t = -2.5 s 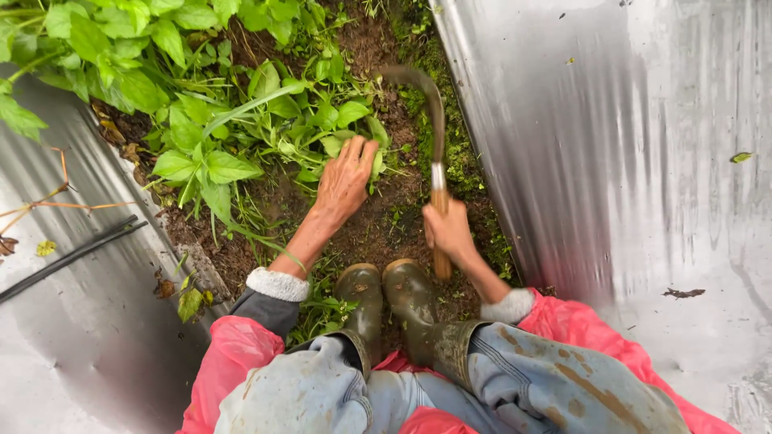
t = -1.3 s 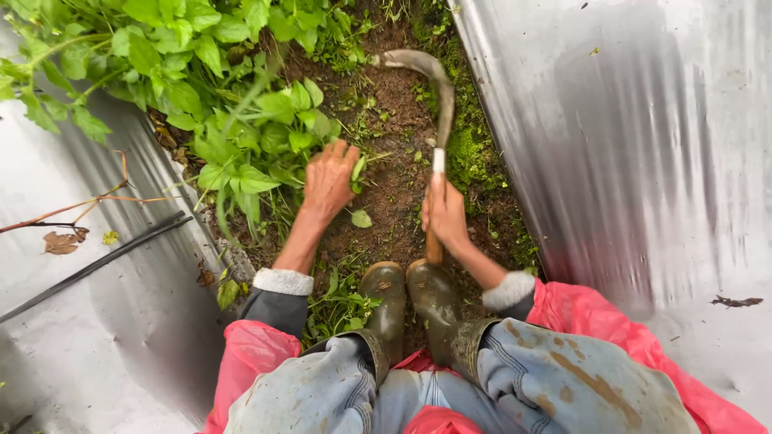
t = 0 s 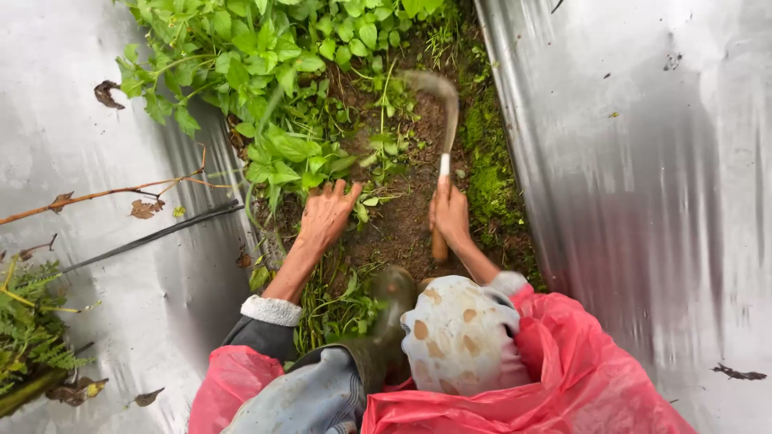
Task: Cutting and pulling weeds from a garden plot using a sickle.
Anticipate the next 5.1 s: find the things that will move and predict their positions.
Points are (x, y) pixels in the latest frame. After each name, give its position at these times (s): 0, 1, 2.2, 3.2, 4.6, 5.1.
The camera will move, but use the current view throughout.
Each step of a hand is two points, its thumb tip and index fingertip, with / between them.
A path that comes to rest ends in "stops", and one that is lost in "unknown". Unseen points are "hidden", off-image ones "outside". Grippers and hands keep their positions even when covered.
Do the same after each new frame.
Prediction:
curved sickle with wooden handle: (448, 151) (423, 210) (416, 229) (426, 135) (361, 148) (364, 181)
bunch of leafy weeds and grass blades: (296, 157) (309, 184) (314, 194) (272, 191) (274, 200) (275, 205)
left hand: (332, 201)/(350, 187) (357, 233)/(373, 200) (352, 231)/(379, 196) (314, 228)/(305, 206) (321, 238)/(308, 211) (320, 246)/(308, 219)
right hand: (441, 180)/(434, 198) (434, 233)/(430, 247) (429, 255)/(431, 276) (413, 186)/(409, 201) (368, 192)/(374, 212) (377, 221)/(385, 239)

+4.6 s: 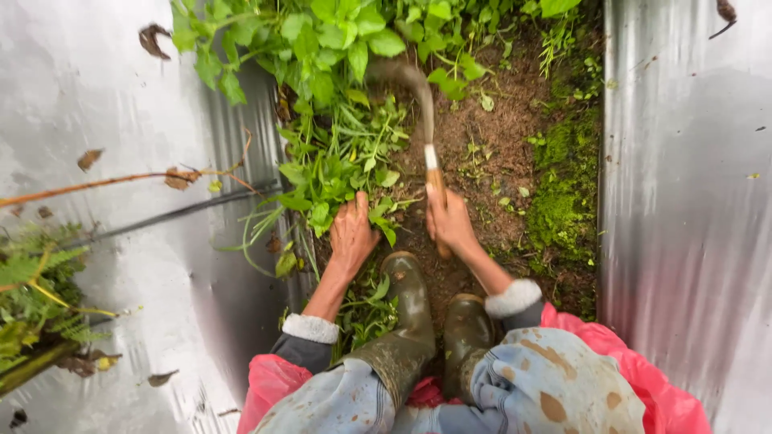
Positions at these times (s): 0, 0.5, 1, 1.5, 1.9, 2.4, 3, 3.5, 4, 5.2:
curved sickle with wooden handle: (429, 142) (424, 177) (420, 187) (428, 197) (448, 190) (443, 197) (477, 197) (420, 258) (437, 186) (423, 148)
bunch of leafy weeds and grass blades: (328, 181) (326, 188) (325, 194) (325, 199) (320, 220) (317, 267) (332, 297) (326, 305) (314, 290) (315, 207)
left hand: (368, 227)/(361, 198) (367, 235)/(361, 207) (362, 246)/(370, 213) (384, 201)/(345, 138) (350, 212)/(350, 171) (346, 257)/(347, 226) (370, 281)/(375, 248) (370, 286)/(374, 249) (356, 276)/(357, 238) (360, 214)/(379, 192)
right hand: (429, 190)/(430, 211) (430, 221)/(435, 240) (434, 236)/(434, 248) (442, 247)/(441, 260) (454, 239)/(453, 255) (453, 244)/(452, 263) (474, 243)/(472, 260) (444, 291)/(457, 305) (443, 230)/(447, 249) (437, 193)/(440, 210)

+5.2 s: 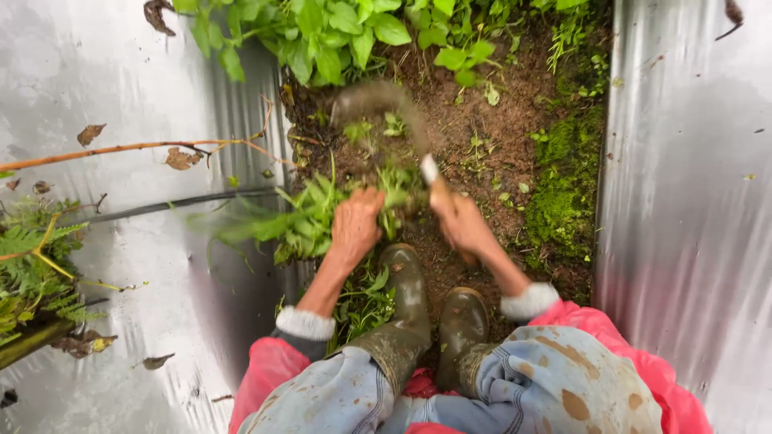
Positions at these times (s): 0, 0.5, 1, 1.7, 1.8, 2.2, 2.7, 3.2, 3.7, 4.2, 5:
curved sickle with wooden handle: (425, 154) (422, 195) (506, 170) (690, 129) (708, 117) (679, 52) (618, 31) (581, 99) (566, 140) (559, 107) (587, 50)
bunch of leafy weeds and grass blades: (320, 215) (334, 189) (342, 204) (623, 145) stops
left hand: (358, 218)/(378, 197) (361, 185)/(383, 163) (354, 211)/(375, 190) (453, 197)/(469, 126) (498, 162)/(524, 98) (628, 15)/outside outside outside (455, 17)/(443, 34) (445, 37)/(441, 45) (442, 59)/(442, 61)
right hand: (437, 200)/(439, 216) (440, 230)/(448, 252) (492, 218)/(489, 236) (612, 172)/(606, 172) (623, 158)/(621, 155) (636, 107)/(618, 113) (597, 95)/(586, 123) (565, 149)/(558, 155) (546, 180)/(532, 194) (542, 152)/(530, 163) (559, 102)/(541, 122)

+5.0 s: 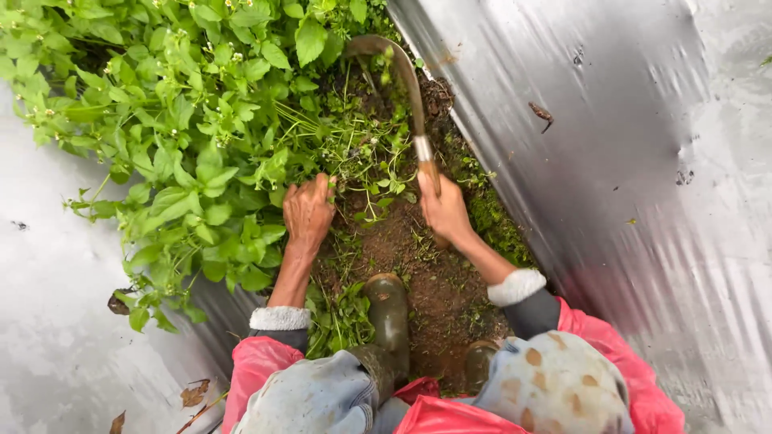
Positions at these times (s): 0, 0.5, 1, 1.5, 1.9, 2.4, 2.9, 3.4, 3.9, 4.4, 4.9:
curved sickle with wooden handle: (420, 133) (410, 139) (442, 168) (433, 169) (433, 165) (414, 161) (400, 146) (409, 139) (390, 148) (433, 165) (403, 152)
clump of broadleaf weeds with white flowers: (247, 163) (242, 166) (236, 172) (236, 172) (245, 164) (229, 177) (244, 195) (238, 204) (222, 192) (239, 208) (234, 202)
left hand: (323, 186)/(323, 187) (325, 195)/(323, 191) (354, 197)/(334, 169) (356, 139)/(359, 127) (341, 159)/(343, 161) (307, 162)/(303, 182) (335, 189)/(326, 201) (323, 199)/(325, 191) (302, 162)/(308, 155) (369, 163)/(343, 151) (327, 166)/(331, 152)
right hand: (422, 178)/(421, 195) (415, 181)/(419, 201) (436, 215)/(438, 223) (439, 216)/(442, 220) (436, 211)/(435, 223) (423, 206)/(425, 224) (409, 184)/(413, 204) (410, 183)/(412, 201) (401, 194)/(403, 208) (431, 209)/(434, 227) (408, 188)/(414, 210)

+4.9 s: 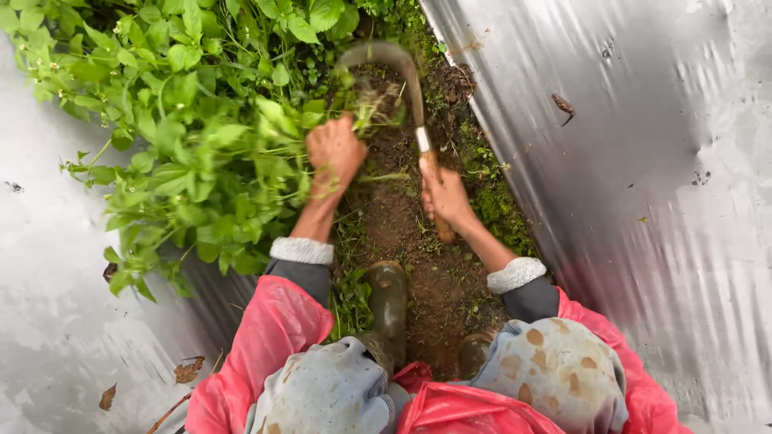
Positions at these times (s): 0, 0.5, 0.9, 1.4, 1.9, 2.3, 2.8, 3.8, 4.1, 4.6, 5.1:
curved sickle with wooden handle: (420, 125) (394, 188) (390, 216) (399, 219) (391, 147) (399, 158) (442, 147) (464, 146) (447, 146) (389, 230) (541, 198)
clump of broadleaf weeds with white flowers: (241, 163) (220, 179) (215, 184) (216, 192) (229, 204) (250, 203) (279, 317) (268, 354) stops
bundle of long thick green stems: hidden hidden hidden hidden hidden (324, 99) (324, 99) (349, 105) (354, 173) (320, 236) (326, 271)
left hand: (338, 135)/(343, 120) (303, 180)/(309, 148) (295, 168)/(288, 152) (306, 164)/(282, 143) (316, 212)/(298, 196) (327, 222)/(311, 194) (338, 301)/(330, 287) (360, 150)/(360, 147) (361, 272)/(357, 266) (333, 303)/(269, 278) (319, 275)/(312, 277)
right hand: (422, 163)/(425, 187) (413, 219)/(416, 244) (405, 242)/(417, 267) (422, 248)/(435, 270) (396, 202)/(409, 210) (414, 211)/(418, 220) (432, 207)/(436, 212) (446, 203)/(450, 209) (432, 206)/(437, 211) (407, 277)/(418, 280) (464, 243)/(467, 259)

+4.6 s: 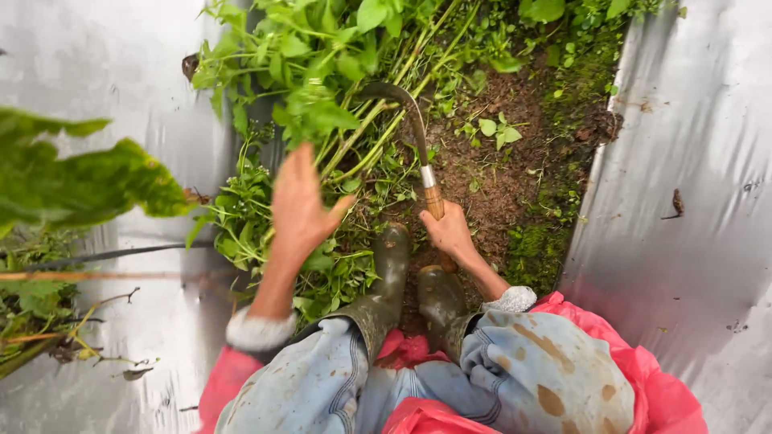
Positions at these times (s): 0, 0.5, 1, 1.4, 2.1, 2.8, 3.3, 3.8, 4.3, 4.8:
curved sickle with wooden handle: (423, 160) (604, 166) (518, 150) (498, 137) (504, 140) (451, 154) (466, 161) (513, 143) (447, 140) (498, 104)
clump of broadleaf weeds with white flowers: (259, 235) (259, 235) (259, 235) (259, 235) (259, 235) (259, 235) (259, 235) (253, 239) (257, 220) (257, 220)
bundle of long thick green stems: (368, 127) (353, 170) (335, 207) (366, 177) (379, 87) (342, 196) (252, 285) stops
left hand: (351, 199)/(304, 144) (342, 173)/(335, 172) (341, 210)/(333, 200) (370, 185)/(364, 173) (372, 99)/(375, 75) (370, 227)/(357, 149) (436, 172)/(462, 115) (346, 209)/(339, 183) (376, 197)/(369, 174) (384, 179)/(383, 167)
right hand: (422, 212)/(430, 219) (505, 186)/(501, 203) (457, 198)/(456, 205) (463, 189)/(462, 197) (466, 186)/(465, 193) (440, 206)/(443, 208) (458, 206)/(459, 216) (481, 184)/(469, 202) (454, 181)/(449, 199) (471, 141)/(462, 163)

